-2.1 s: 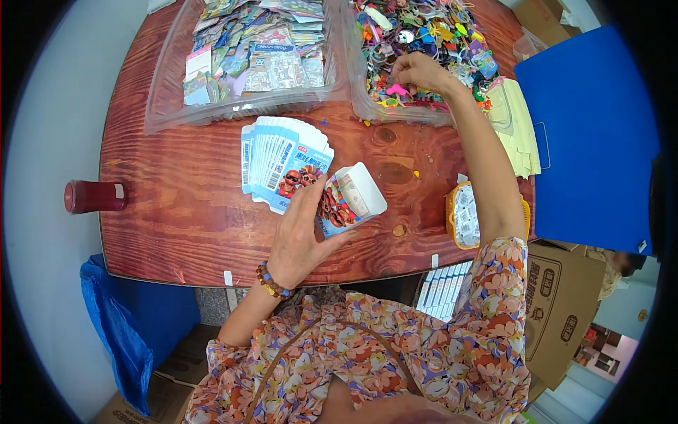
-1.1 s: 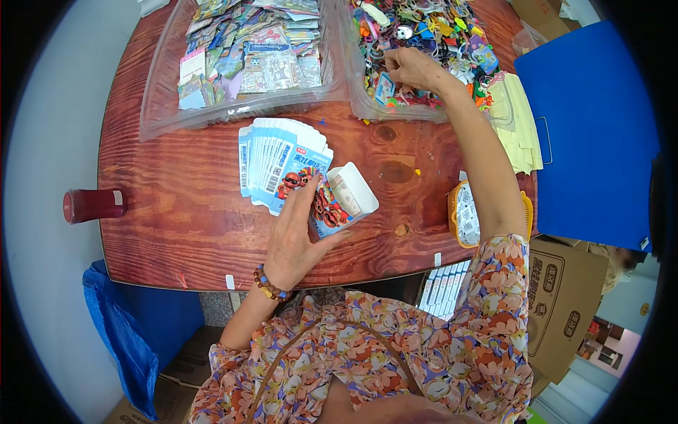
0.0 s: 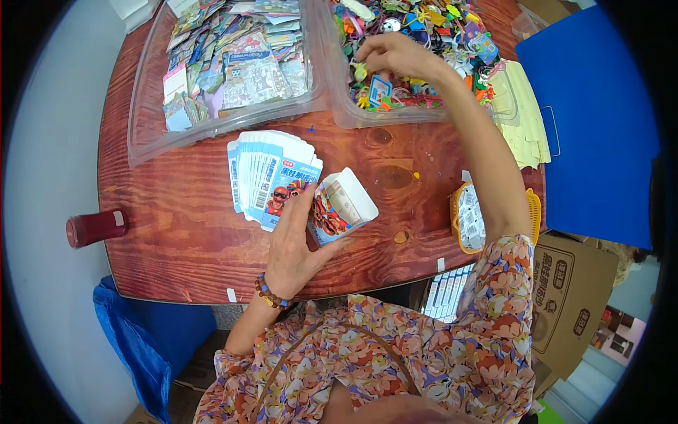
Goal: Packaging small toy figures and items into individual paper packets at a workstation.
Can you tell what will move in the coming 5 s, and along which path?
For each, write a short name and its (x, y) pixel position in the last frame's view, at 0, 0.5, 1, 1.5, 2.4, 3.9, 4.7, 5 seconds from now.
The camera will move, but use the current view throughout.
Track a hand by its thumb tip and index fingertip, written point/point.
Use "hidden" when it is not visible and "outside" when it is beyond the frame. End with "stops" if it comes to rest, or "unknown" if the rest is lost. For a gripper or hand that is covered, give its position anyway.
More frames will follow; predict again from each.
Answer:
blue cartoon-printed paper box: (339, 207) (347, 184) (355, 205) (365, 223) (406, 249) stops
yellow-green toy animal: (360, 72) (383, 132) (366, 205) hidden hidden hidden hidden hidden
left hand: (346, 239)/(314, 183) (349, 216)/(313, 166) (359, 231)/(327, 182) (368, 252)/(349, 203) (398, 273)/(394, 224) stops
right hand: (366, 68)/(362, 64) (401, 121)/(390, 114) (381, 198)/(380, 189) (491, 195)/(493, 185) (493, 203)/(487, 203) (480, 200)/(482, 196) stops

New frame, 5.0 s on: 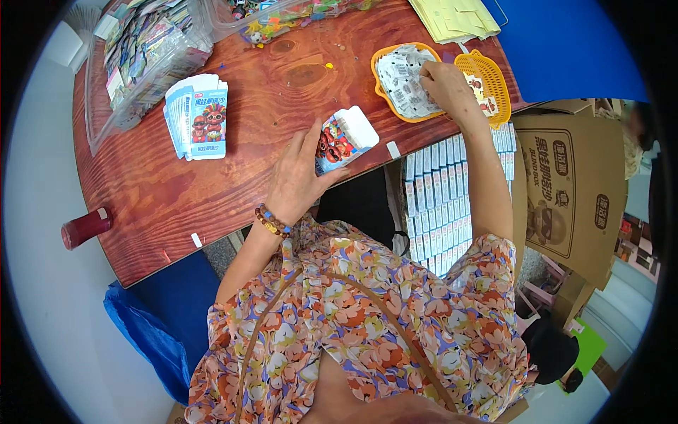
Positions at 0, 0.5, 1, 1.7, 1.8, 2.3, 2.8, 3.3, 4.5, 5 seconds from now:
blue cartoon-printed paper box: (343, 141) (345, 140) (360, 121) (354, 121) (354, 121) (361, 116) (341, 129) (337, 128) (317, 113) (316, 132)
small white sachet: hidden (430, 77) (379, 107) (367, 107) (364, 104) hidden hidden hidden hidden hidden
left hand: (340, 171)/(318, 118) (344, 171)/(321, 117) (357, 150)/(336, 98) (356, 150)/(332, 100) (356, 151)/(333, 100) (356, 147)/(332, 95) (345, 156)/(320, 107) (344, 157)/(316, 106) (332, 143)/(287, 100) (310, 140)/(286, 109)
right hand: (424, 77)/(427, 73) (436, 71)/(428, 71) (383, 104)/(382, 100) (371, 112)/(366, 96) (371, 111)/(366, 94) (396, 109)/(384, 86) (472, 94)/(474, 90) (481, 84)/(482, 84) (342, 131)/(340, 107) (334, 128)/(325, 108)

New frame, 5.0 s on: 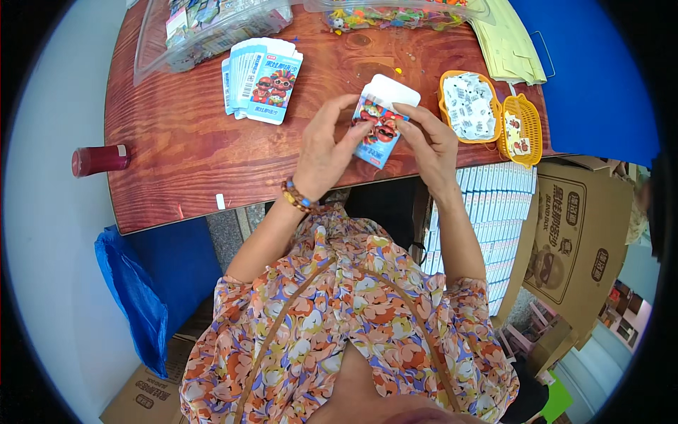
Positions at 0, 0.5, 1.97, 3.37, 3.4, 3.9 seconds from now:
blue cartoon-printed paper box: (380, 125) (371, 137) (368, 167) (536, 214) (534, 212) hidden
left hand: (372, 131)/(357, 96) (362, 137)/(359, 112) (365, 156)/(352, 124) (354, 178)/(364, 149) (345, 176)/(354, 147) (250, 100)/(221, 76)
right hand: (397, 126)/(394, 106) (394, 129)/(389, 114) (388, 160)/(375, 143) (533, 214)/(540, 220) (532, 210)/(538, 215) (525, 204)/(526, 204)

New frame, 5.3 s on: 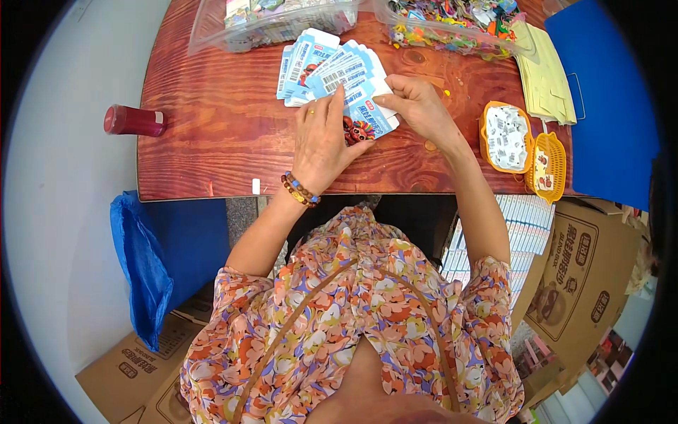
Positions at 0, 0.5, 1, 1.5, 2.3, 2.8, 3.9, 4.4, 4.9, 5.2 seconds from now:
blue cartoon-printed paper box: (366, 120) (360, 111) (375, 132) (376, 145) (391, 164) (393, 163) (417, 131) (375, 116) (301, 111) (292, 100)
left hand: (365, 144)/(342, 86) (371, 134)/(343, 95) (371, 138)/(358, 105) (373, 149)/(369, 109) (386, 166)/(378, 120) (390, 166)/(377, 111) (378, 134)/(371, 100) (387, 147)/(354, 91) (325, 132)/(288, 101) (313, 125)/(274, 92)
right hand: (377, 101)/(374, 100) (399, 101)/(396, 89) (399, 120)/(395, 107) (400, 126)/(397, 121) (417, 132)/(404, 124) (415, 148)/(405, 126) (432, 125)/(421, 117) (381, 122)/(368, 114) (331, 8)/outside (334, 11)/outside

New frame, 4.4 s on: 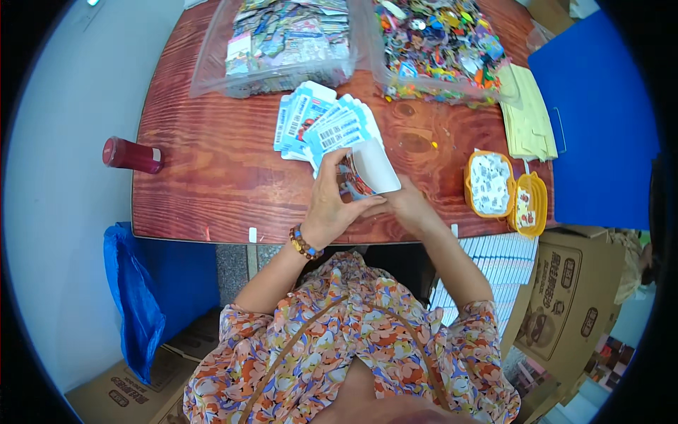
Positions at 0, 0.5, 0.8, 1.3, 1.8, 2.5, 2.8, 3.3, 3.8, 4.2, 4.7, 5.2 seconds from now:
blue cartoon-printed paper box: (367, 173) (297, 166) (289, 154) (301, 138) (346, 133) (365, 132) (372, 124) (382, 132) (384, 143) (382, 146) stops
clear sticker packet with blue header: (305, 47) (305, 47) (304, 49) (316, 51) (345, 119) (364, 114) (376, 109) hidden hidden hidden hidden hidden
blue and white rectangular toy: hidden hidden hidden hidden (398, 66) (414, 68) (433, 66) (399, 117) hidden hidden hidden hidden
left hand: (377, 201)/(347, 148) (319, 187)/(283, 154) (307, 179)/(270, 145) (313, 169)/(275, 131) (349, 168)/(318, 119) (365, 163)/(339, 114) (372, 154)/(349, 105) (380, 161)/(360, 112) (380, 169)/(364, 123) (376, 174)/(365, 120) (371, 175)/(358, 119) (371, 174)/(359, 116)
right hand: (372, 178)/(360, 169) (325, 55)/(325, 37) (328, 59)/(327, 40) (349, 32)/(349, 33) (391, 116)/(384, 103) (427, 59)/(430, 60) (446, 53)/(440, 54) (412, 101)/(406, 95) (425, 64)/(427, 65) (409, 73)/(412, 69) (406, 75)/(410, 74) (405, 75)/(410, 77)

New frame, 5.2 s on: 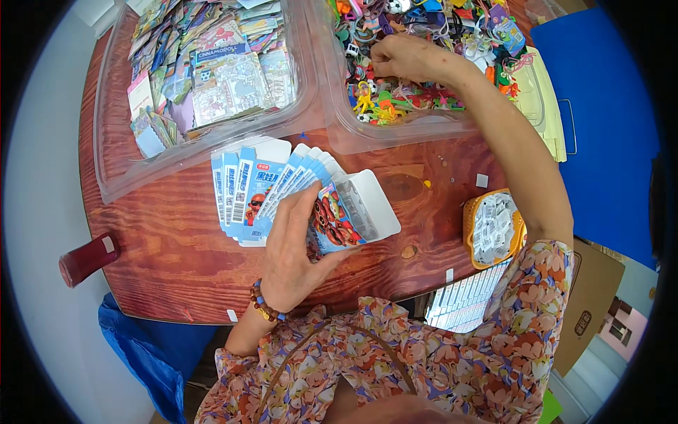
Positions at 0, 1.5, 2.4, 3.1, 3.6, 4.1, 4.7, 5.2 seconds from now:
blue cartoon-printed paper box: (351, 214) (380, 224) (421, 249) (441, 252) (431, 260) (442, 269) (458, 263) (454, 266)
small white sachet: hidden hidden hidden hidden (491, 214) (500, 224) (487, 265) hidden
left hand: (346, 247)/(318, 181) (378, 252)/(353, 205) (421, 276)/(408, 234) (435, 277)/(432, 237) (424, 283)/(422, 245) (430, 287)/(434, 253) (447, 282)/(457, 249) (445, 286)/(450, 253)
right hand: (380, 74)/(387, 74) (464, 148)/(458, 147) (494, 215)/(496, 202) (497, 216)/(496, 215) (493, 213)/(493, 212) (499, 221)/(496, 223) (494, 270)/(488, 257) (527, 218)/(528, 207)

